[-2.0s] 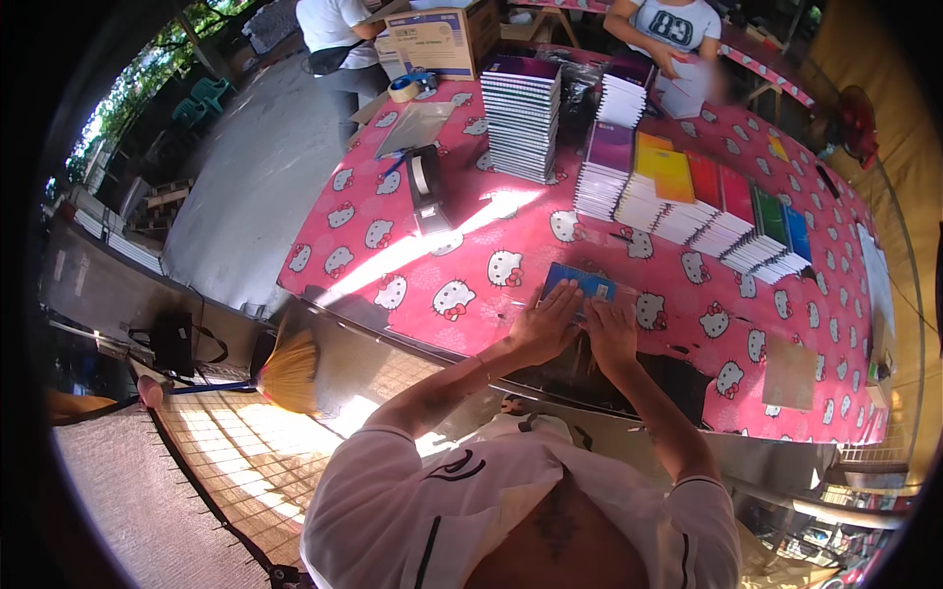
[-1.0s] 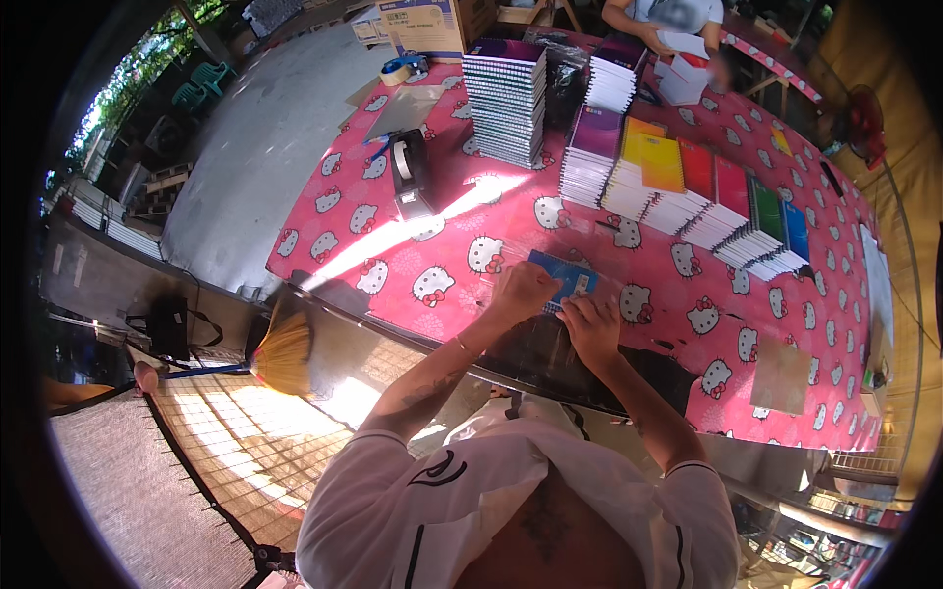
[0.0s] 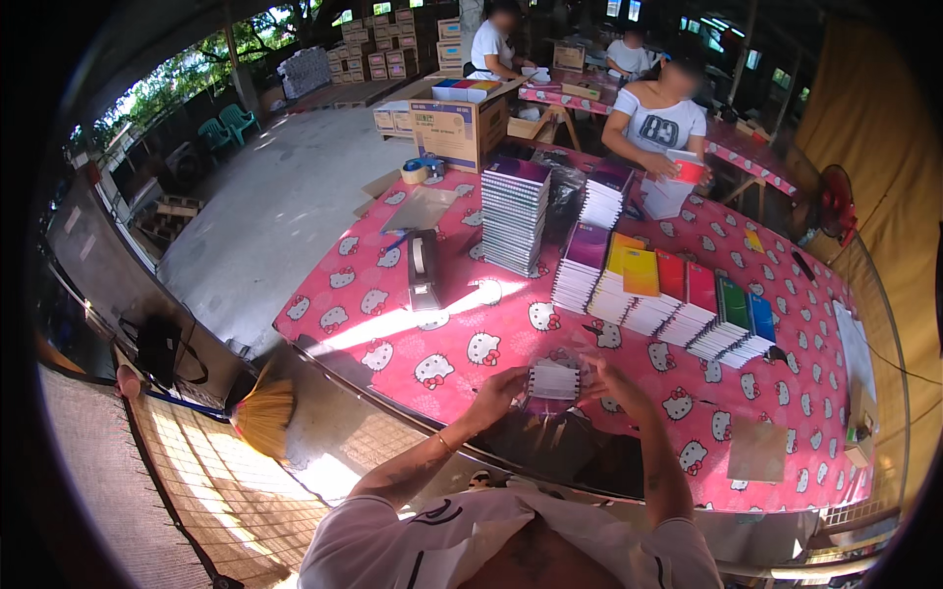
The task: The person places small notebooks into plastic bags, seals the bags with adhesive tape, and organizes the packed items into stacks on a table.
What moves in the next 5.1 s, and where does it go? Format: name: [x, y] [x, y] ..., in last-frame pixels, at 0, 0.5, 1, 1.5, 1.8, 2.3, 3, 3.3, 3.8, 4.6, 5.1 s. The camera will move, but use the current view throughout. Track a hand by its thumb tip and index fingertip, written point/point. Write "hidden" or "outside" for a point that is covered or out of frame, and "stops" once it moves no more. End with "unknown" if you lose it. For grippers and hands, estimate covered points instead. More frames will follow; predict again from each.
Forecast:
left hand: [522, 385]/[527, 373] [417, 279]/[413, 277] [480, 334]/[483, 328] [531, 373]/[542, 364] [544, 375]/[552, 368] [561, 379]/[572, 356] [543, 389]/[554, 363] [540, 388]/[543, 375] [447, 292]/[423, 280] [459, 304]/[452, 305] [552, 353]/[555, 352]
right hand: [595, 364]/[580, 365] [536, 396]/[541, 377] [537, 398]/[541, 378] [533, 391]/[541, 371] [590, 379]/[586, 372] [556, 384]/[558, 359] [562, 391]/[564, 367] [558, 394]/[560, 375] [558, 378]/[565, 363] [567, 378]/[575, 363] [568, 375]/[582, 360]

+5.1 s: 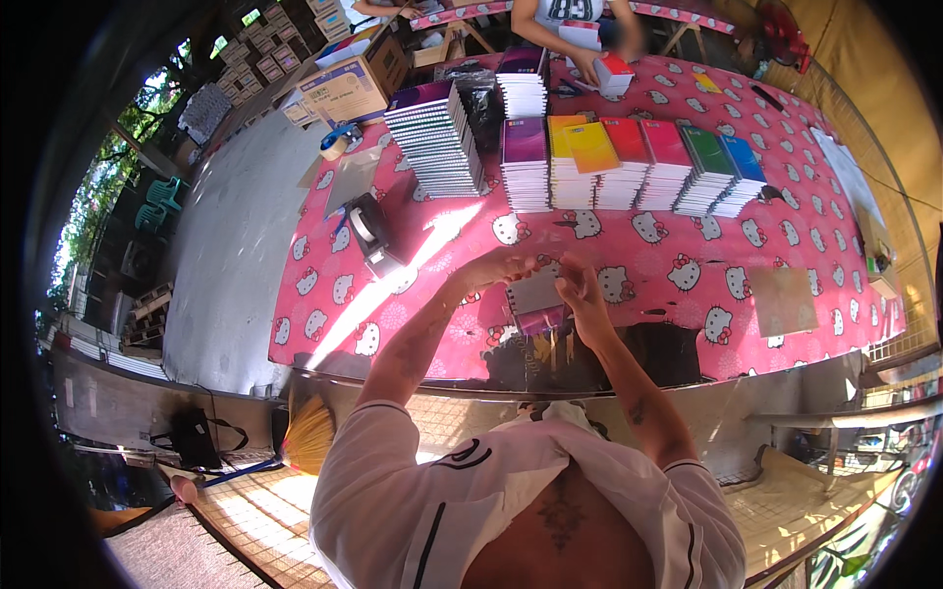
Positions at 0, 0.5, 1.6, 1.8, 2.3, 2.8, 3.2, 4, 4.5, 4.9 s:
plastic-wrapped pack of small notebooks: [538, 297] [535, 259] [517, 295] [536, 292] [539, 287] [547, 303] [543, 296] [553, 295] [544, 294] [543, 298]
left hand: [532, 265]/[536, 263] [539, 284]/[503, 252] [364, 277]/[366, 278] [414, 268]/[410, 264] [512, 281]/[518, 273] [560, 288]/[569, 259] [536, 285]/[539, 258] [547, 294]/[547, 279] [551, 297]/[553, 280] [530, 311]/[531, 296]
right hand: [557, 283]/[566, 262] [554, 325]/[557, 301] [510, 319]/[511, 305] [528, 313]/[528, 291] [548, 311]/[551, 288] [548, 340]/[544, 308] [550, 280]/[543, 262] [555, 301]/[559, 264] [556, 313]/[554, 294] [554, 307]/[550, 290]

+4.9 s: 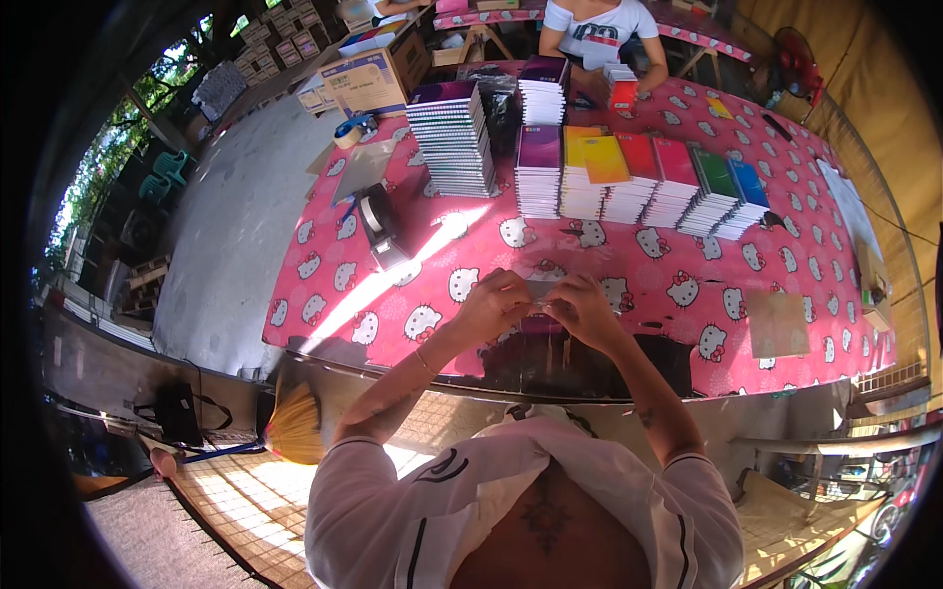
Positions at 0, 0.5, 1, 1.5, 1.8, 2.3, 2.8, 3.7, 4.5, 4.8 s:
plastic-wrapped pack of small notebooks: [542, 300] [543, 299] [541, 304] [539, 288] [541, 287] [543, 301] [532, 301] [538, 301] [303, 296] [318, 279]
left hand: [528, 312]/[530, 298] [551, 288]/[545, 277] [545, 299]/[548, 287] [544, 284]/[544, 261] [540, 285]/[538, 274] [419, 228]/[397, 216] [377, 240]/[374, 239] [539, 281]/[551, 285] [323, 297]/[295, 307] [380, 205]/[350, 198]
right hand: [552, 311]/[549, 293] [548, 306]/[551, 271] [546, 314]/[549, 285] [549, 311]/[553, 297] [553, 297]/[554, 279] [551, 295]/[559, 279] [551, 294]/[546, 276] [549, 291]/[560, 272] [560, 327]/[558, 312] [581, 312]/[587, 291]

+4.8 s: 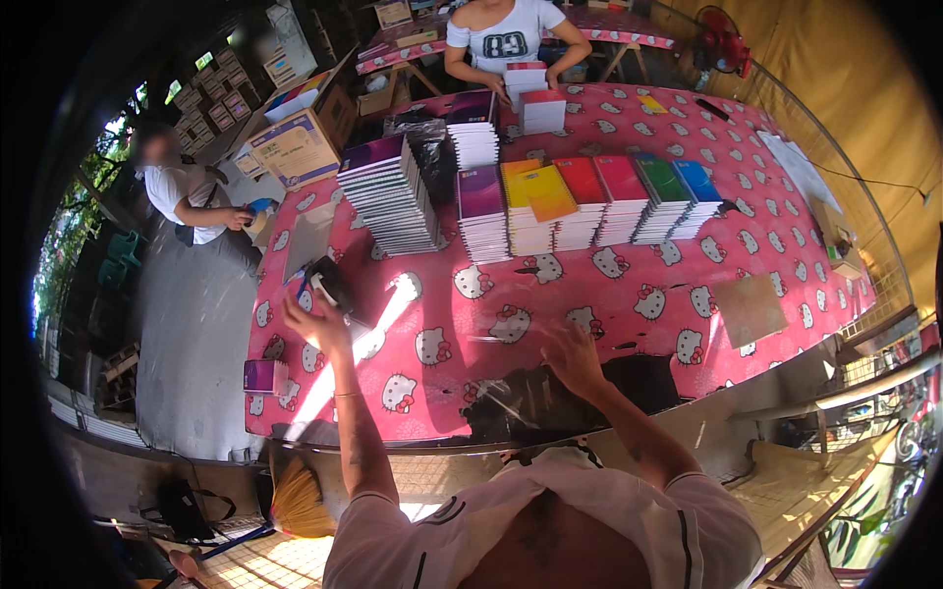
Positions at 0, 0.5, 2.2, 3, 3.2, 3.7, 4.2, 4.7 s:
bunch of assorted small spiral notebooks: hidden [684, 196] [638, 341] [638, 351] [643, 350] [641, 348] [647, 346] [636, 330]
left hand: [317, 289]/[287, 287] [640, 206]/[643, 184] [638, 302]/[621, 299] [571, 278]/[577, 262] [628, 365]/[638, 348] [632, 359]/[641, 328] [637, 339]/[613, 324] [498, 214]/[466, 203]
right hand: [545, 352]/[546, 330] [693, 226]/[692, 209] [656, 317]/[646, 314] [661, 293]/[653, 279] [665, 303]/[662, 284] [657, 288]/[656, 278] [674, 341]/[684, 323] [644, 315]/[657, 293]

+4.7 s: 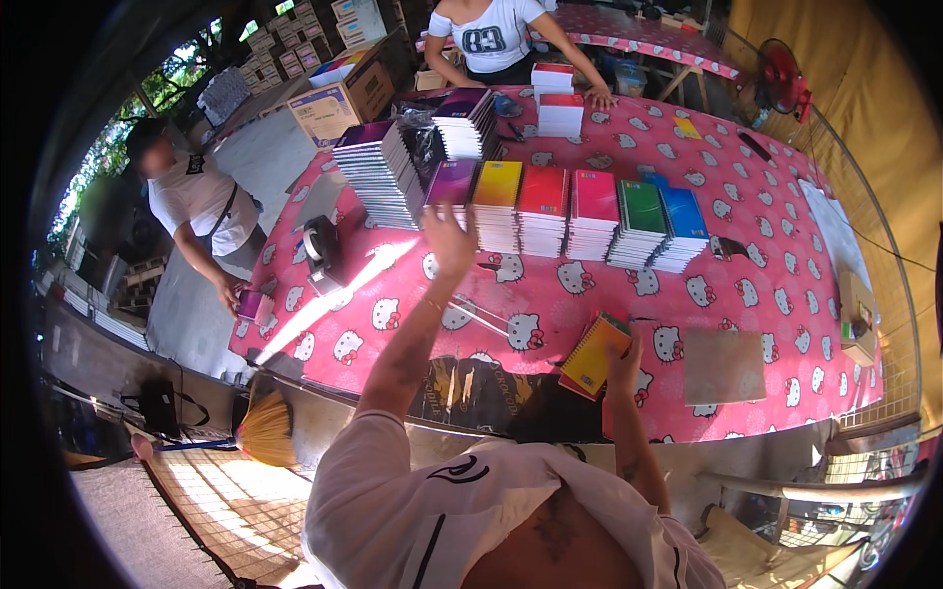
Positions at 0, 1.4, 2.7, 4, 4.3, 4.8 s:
bunch of assorted small spiral notebooks: [595, 358] [477, 389] [357, 366] [450, 347] [463, 338] [464, 336]
clear plastic wrapping sheet: [482, 314] [482, 314] [482, 314] [498, 340] [483, 343] [463, 355]
left hand: [472, 209]/[446, 193] [459, 409]/[465, 387] [359, 392]/[328, 340] [434, 333]/[438, 342] [453, 319]/[448, 327] [433, 315]/[433, 333]
right hand: [608, 345]/[630, 326] [476, 363]/[468, 361] [352, 386]/[362, 346] [500, 368]/[511, 310] [502, 367]/[511, 311] [497, 343]/[498, 340]

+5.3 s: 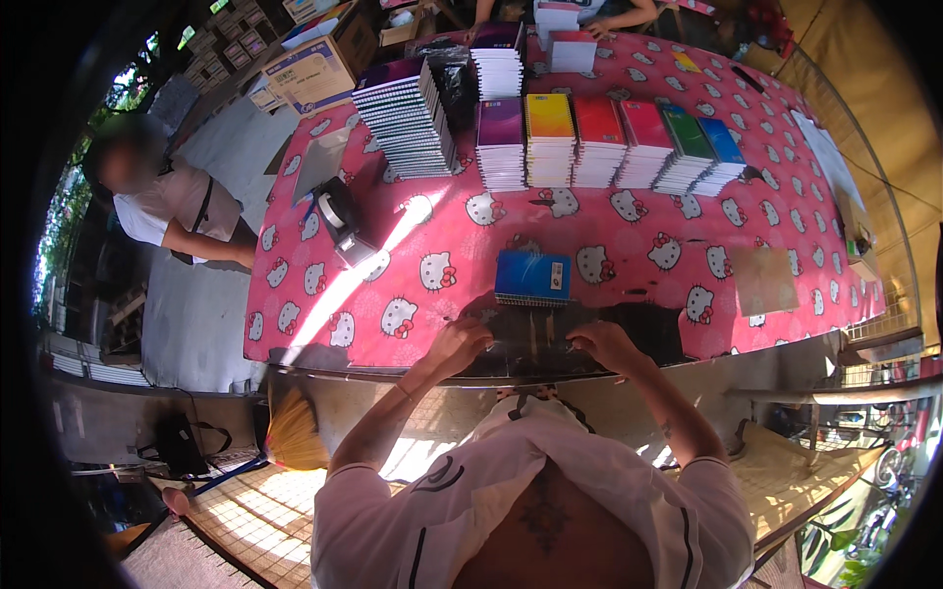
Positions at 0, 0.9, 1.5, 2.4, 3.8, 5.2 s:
clear plastic wrapping sheet: [530, 317] [531, 280] [526, 282] [538, 263] [538, 286] [532, 280]
left hand: [489, 344]/[488, 339] [485, 275]/[490, 285] [482, 283]/[488, 287] [533, 226]/[534, 218] [541, 263]/[548, 253] [387, 230]/[351, 243]
right hand: [572, 350]/[574, 341] [580, 274]/[579, 279] [535, 321]/[544, 291] [523, 328]/[526, 292] [519, 325]/[521, 291] [558, 310]/[559, 285]

